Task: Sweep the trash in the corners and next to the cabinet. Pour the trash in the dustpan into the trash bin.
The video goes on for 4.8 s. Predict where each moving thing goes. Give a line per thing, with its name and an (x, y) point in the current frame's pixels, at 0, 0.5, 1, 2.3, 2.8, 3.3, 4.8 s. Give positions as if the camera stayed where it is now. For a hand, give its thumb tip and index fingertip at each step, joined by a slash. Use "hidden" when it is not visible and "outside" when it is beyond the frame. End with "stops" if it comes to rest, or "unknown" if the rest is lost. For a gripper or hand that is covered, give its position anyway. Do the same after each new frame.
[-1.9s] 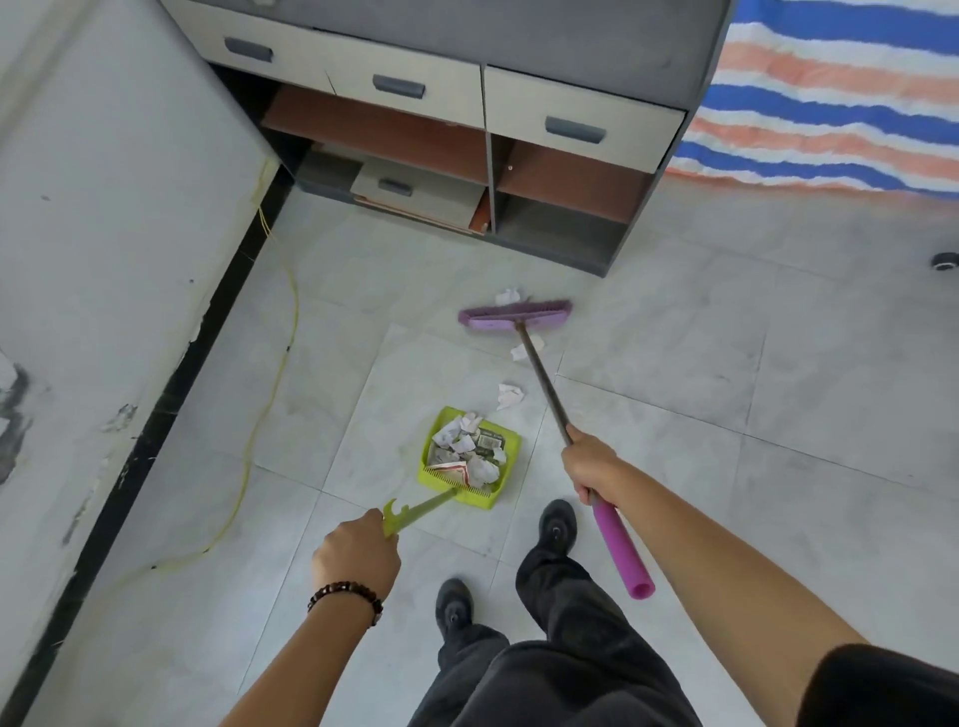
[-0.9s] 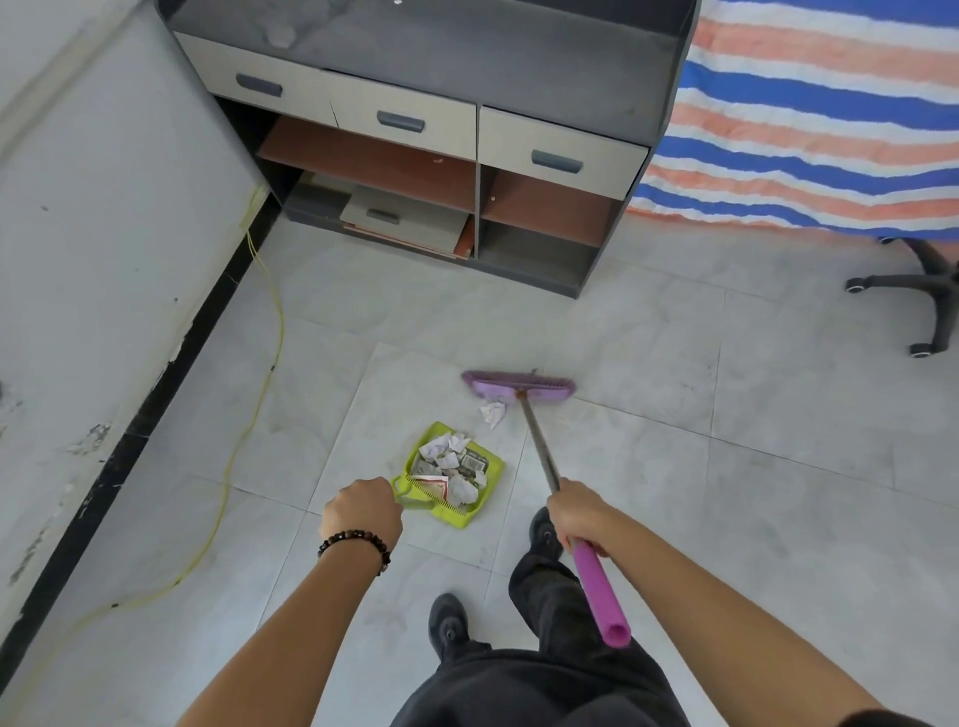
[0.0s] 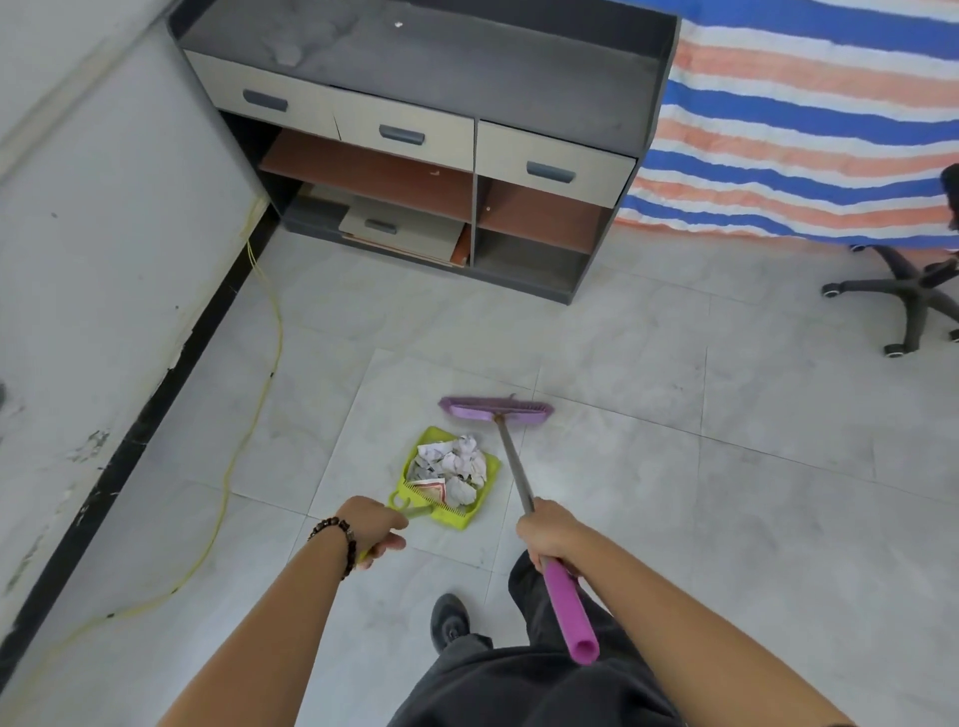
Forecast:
purple broom with pink grip: (520, 480) (509, 569) outside hidden hidden hidden hidden
green long-handled dustpan: (441, 484) (422, 519) (580, 618) outside hidden hidden hidden
pile of crumpled paper trash: (448, 469) (437, 489) (537, 512) outside outside outside hidden
left hand: (397, 527)/(392, 531) (405, 562)/(403, 554) (530, 675)/(510, 660) outside unknown
right hand: (536, 551)/(532, 534) (527, 631)/(524, 638) outside unknown

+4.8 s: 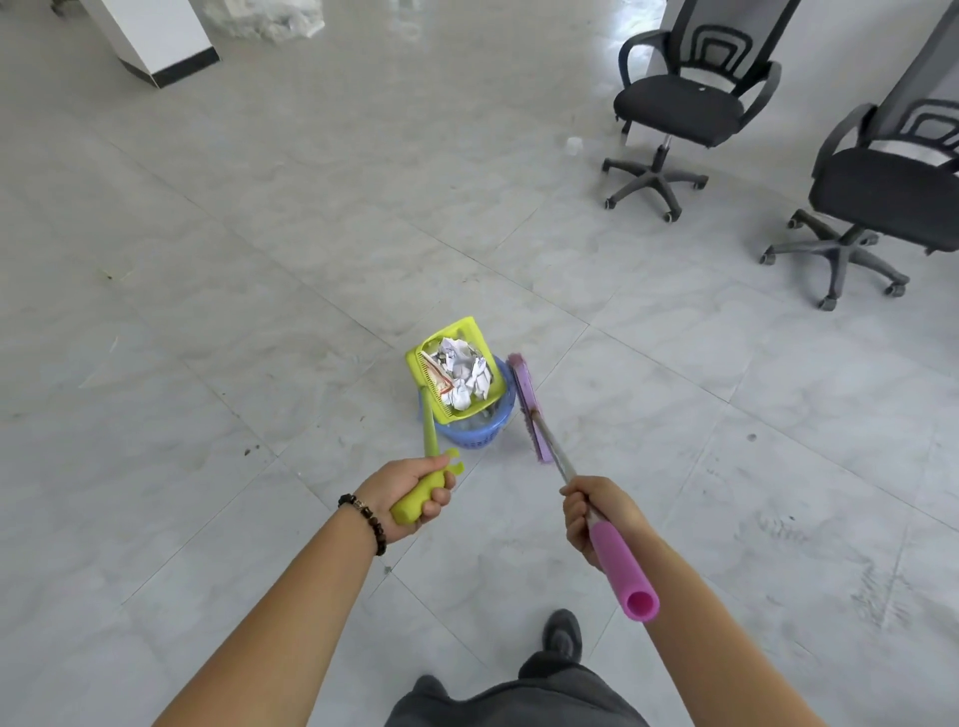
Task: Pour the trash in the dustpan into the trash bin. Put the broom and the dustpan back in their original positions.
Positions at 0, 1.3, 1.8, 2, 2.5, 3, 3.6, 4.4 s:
purple broom with pink grip: (562, 462) (541, 549) (547, 569) (544, 570) (531, 569) (501, 564) (479, 571) (819, 541)
green long-handled dustpan: (450, 382) (428, 376) (443, 394) (436, 386) (426, 385) (271, 425) (368, 643) (625, 548)
pile of crumpled paper trash: (458, 372) (463, 402) (468, 410) stops
left hand: (455, 459)/(456, 469) (415, 592)/(420, 580) (401, 604)/(401, 603) (399, 609)/(398, 606) (402, 619)/(403, 615) (368, 524)/(357, 511) (323, 625)/(323, 625) (637, 481)/(638, 457)
right hand: (559, 499)/(576, 495) (550, 549)/(548, 544) (556, 569)/(552, 566) (552, 572)/(549, 569) (541, 577)/(536, 572) (517, 555)/(494, 549) (484, 566)/(487, 564) (850, 485)/(862, 501)

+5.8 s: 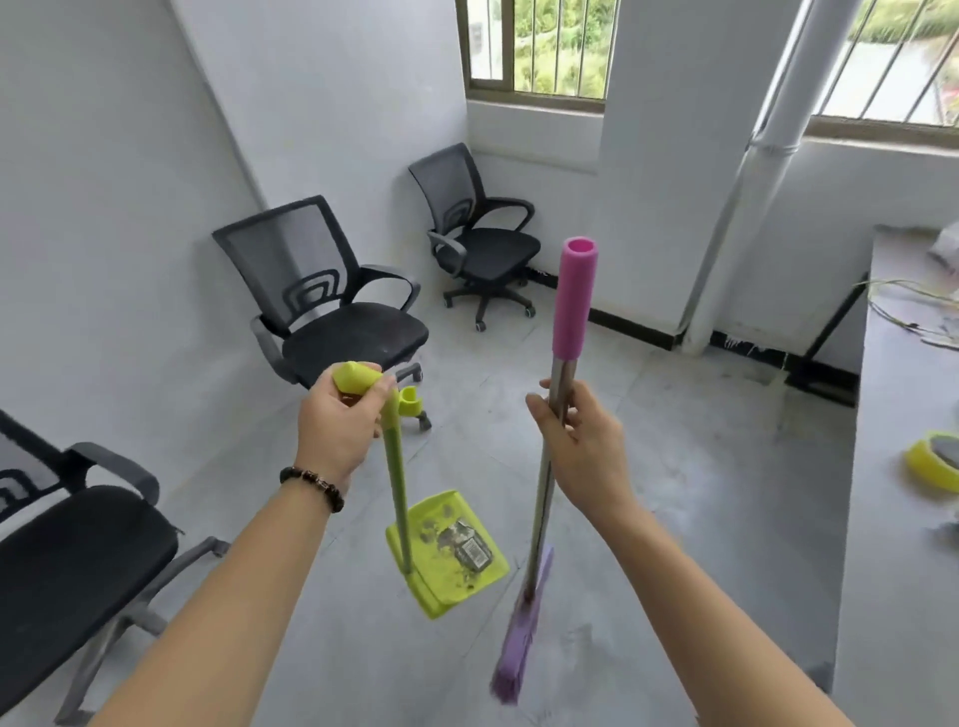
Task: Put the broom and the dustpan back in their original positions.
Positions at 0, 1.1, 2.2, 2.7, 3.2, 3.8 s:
purple broom with pink grip: (547, 480) (590, 191) (642, 151) (656, 172) (658, 162) (654, 172)
green long-handled dustpan: (442, 552) (542, 193) (610, 170) (619, 193) (628, 182) (630, 178)
left hand: (392, 374)/(382, 373) (546, 155)/(545, 148) (624, 169)/(627, 166) (620, 176)/(615, 180) (652, 170)/(652, 172) (634, 162)/(634, 160)
right hand: (535, 397)/(540, 395) (602, 157)/(609, 168) (666, 132)/(663, 148) (666, 165)/(668, 171) (670, 148)/(668, 167) (663, 157)/(666, 165)

